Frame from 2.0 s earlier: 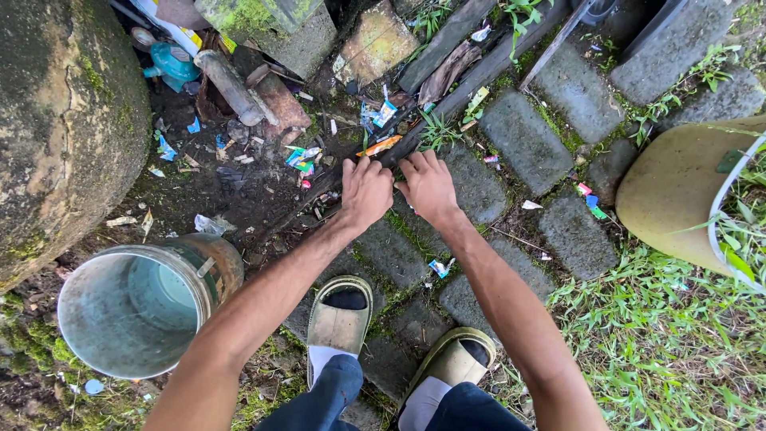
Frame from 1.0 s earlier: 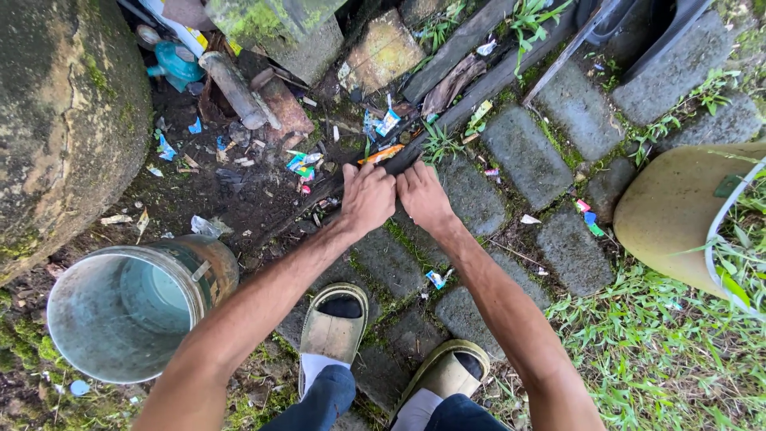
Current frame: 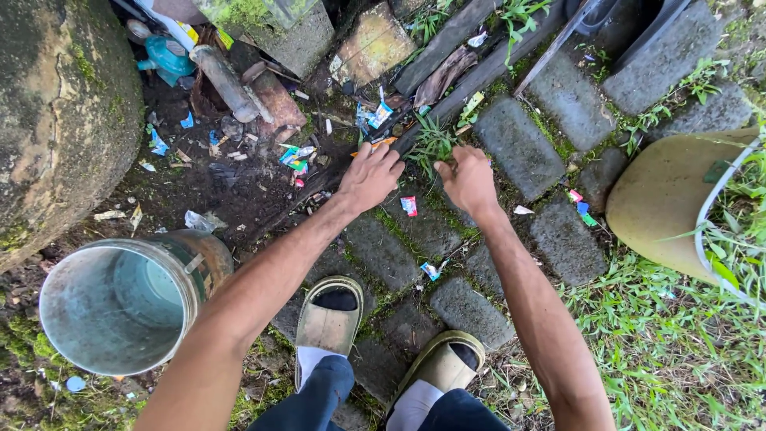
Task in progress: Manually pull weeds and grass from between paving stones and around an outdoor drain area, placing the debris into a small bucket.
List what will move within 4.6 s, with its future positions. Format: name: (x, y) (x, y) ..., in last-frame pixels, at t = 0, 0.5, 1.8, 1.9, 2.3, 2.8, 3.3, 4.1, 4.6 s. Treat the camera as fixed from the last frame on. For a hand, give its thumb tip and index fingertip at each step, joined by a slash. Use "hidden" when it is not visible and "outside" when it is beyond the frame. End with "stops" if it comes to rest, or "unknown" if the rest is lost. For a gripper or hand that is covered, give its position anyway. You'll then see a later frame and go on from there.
leafy green grass clump: (431, 146) (430, 148) (385, 177) (383, 180) (380, 180) (388, 163) (413, 157) (430, 142) (725, 171)
left hand: (394, 185)/(394, 167) (396, 175)/(399, 174) (364, 165)/(359, 162) (364, 168)/(359, 164) (367, 170)/(361, 168) (368, 175)/(363, 172) (365, 192)/(365, 188) (366, 155)/(362, 152) (661, 177)/(644, 167)
right hand: (439, 165)/(455, 169) (426, 175)/(442, 174) (409, 182)/(393, 175) (408, 180)/(397, 177) (398, 177)/(392, 172) (412, 174)/(400, 164) (420, 178)/(422, 173) (437, 163)/(439, 163) (687, 200)/(694, 214)

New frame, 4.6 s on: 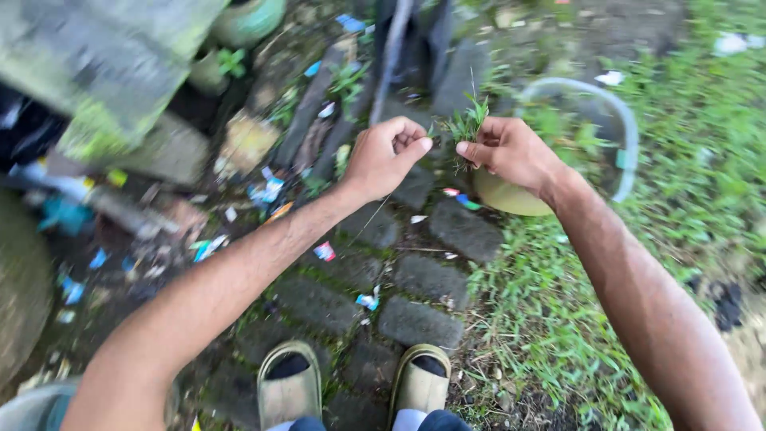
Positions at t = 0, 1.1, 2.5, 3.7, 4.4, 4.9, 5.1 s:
left hand: (428, 142)/(422, 141) (325, 175)/(327, 172) (298, 192)/(291, 190) (316, 200)/(316, 170) (309, 202)/(308, 189) (307, 205)/(302, 204) (307, 204)/(301, 201)
right hand: (460, 150)/(473, 156) (387, 185)/(388, 181) (313, 211)/(307, 198) (326, 189)/(330, 179) (330, 193)/(320, 178) (320, 189)/(321, 184) (325, 188)/(325, 185)

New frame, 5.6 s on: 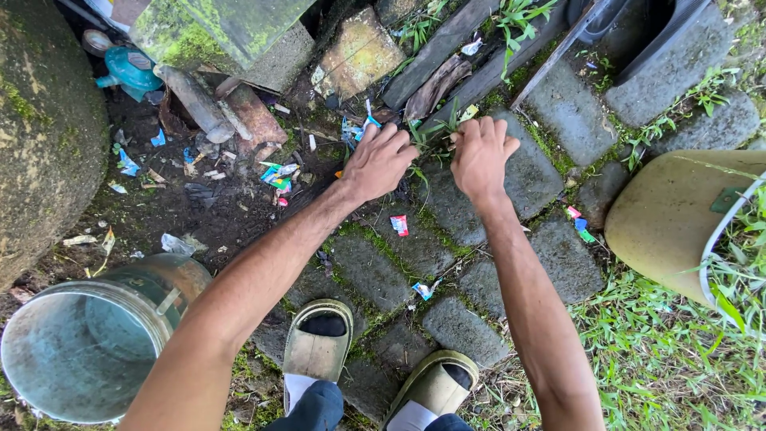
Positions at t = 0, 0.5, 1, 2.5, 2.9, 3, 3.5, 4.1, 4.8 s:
small green weed tuft: (440, 132) (439, 143) hidden (438, 135) (420, 125) (420, 123) (424, 131) (517, 129) outside
left hand: (408, 163)/(409, 158) (418, 146)/(414, 143) (412, 145)/(419, 131) (419, 149)/(418, 138) (408, 148)/(410, 141) (405, 148)/(408, 142) (410, 146)/(408, 139) (428, 139)/(425, 134) (738, 276)/(748, 279)
right hand: (460, 136)/(463, 133) (440, 158)/(449, 148) (433, 153)/(440, 150) (444, 151)/(450, 147) (435, 144)/(438, 146) (436, 141)/(441, 142) (429, 149)/(445, 136) (516, 142)/(537, 153) outside

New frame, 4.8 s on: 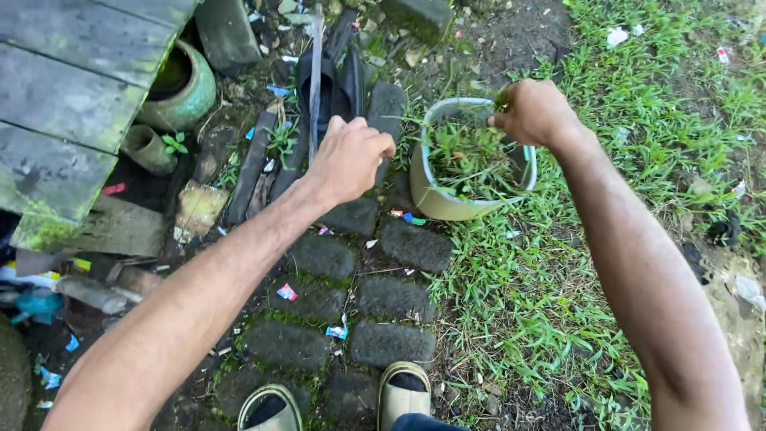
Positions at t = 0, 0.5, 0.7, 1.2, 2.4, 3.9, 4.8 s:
thin wisp of grass blades: hidden hidden hidden hidden hidden (286, 219) (429, 135)
left hand: (380, 160)/(384, 159) (394, 161)/(398, 160) (356, 169)/(374, 164) (255, 264)/(265, 255) (271, 228)/(267, 221) (265, 220)/(258, 213) (389, 153)/(386, 147)
right hand: (493, 123)/(502, 111) (535, 136)/(523, 138) (523, 139)/(509, 135) (393, 205)/(376, 194) (279, 228)/(275, 221) (292, 223)/(290, 215) (438, 140)/(442, 136)

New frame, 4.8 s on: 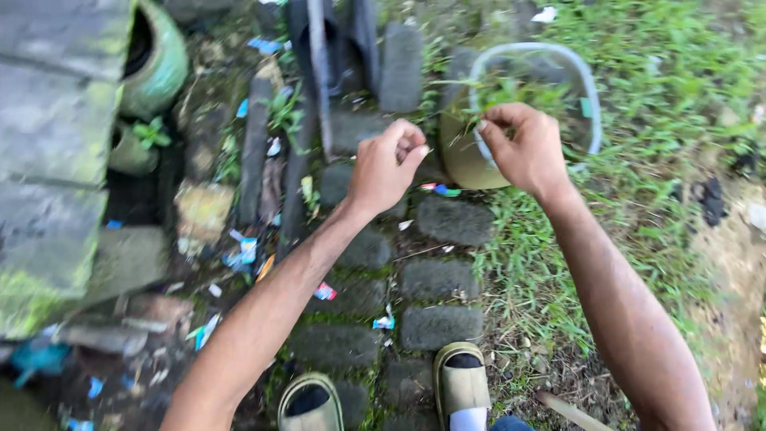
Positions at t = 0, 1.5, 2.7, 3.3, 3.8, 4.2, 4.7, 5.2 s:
small yellow-green wrapper: (308, 189) (308, 189) (308, 189) (308, 189) (308, 189) (308, 189) (297, 168) (298, 171)
left hand: (423, 150)/(417, 142) (254, 274)/(250, 271) (258, 263)/(256, 261) (257, 264)/(255, 262) (259, 258)/(256, 256) (267, 237)/(265, 236) (268, 232)/(266, 232) (273, 227)/(272, 227)
right hand: (484, 125)/(486, 118) (280, 275)/(281, 265) (278, 267)/(280, 262) (281, 267)/(283, 259) (289, 255)/(284, 250) (294, 195)/(297, 182) (302, 188)/(306, 179) (305, 179)/(312, 176)

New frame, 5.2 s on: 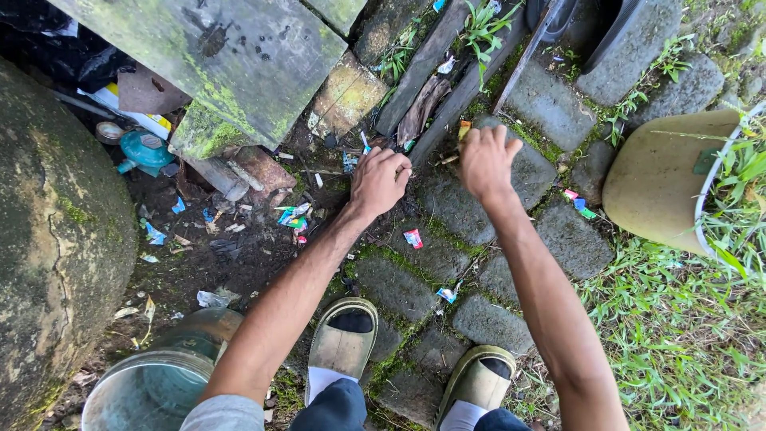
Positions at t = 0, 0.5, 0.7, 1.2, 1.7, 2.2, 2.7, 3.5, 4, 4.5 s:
left hand: (406, 174)/(404, 172) (431, 167)/(431, 164) (440, 164)/(440, 162) (440, 168)/(441, 162) (547, 165)/(546, 159) outside (633, 295)/(618, 283) (553, 302)/(553, 293) (564, 293)/(562, 289) (570, 269)/(586, 262)
right hand: (466, 143)/(471, 142) (494, 174)/(498, 169) (499, 185)/(503, 181) (510, 202)/(512, 197) (666, 206)/(657, 199) outside (661, 317)/(650, 310) (560, 280)/(564, 291) (575, 289)/(576, 292) (589, 288)/(585, 286)

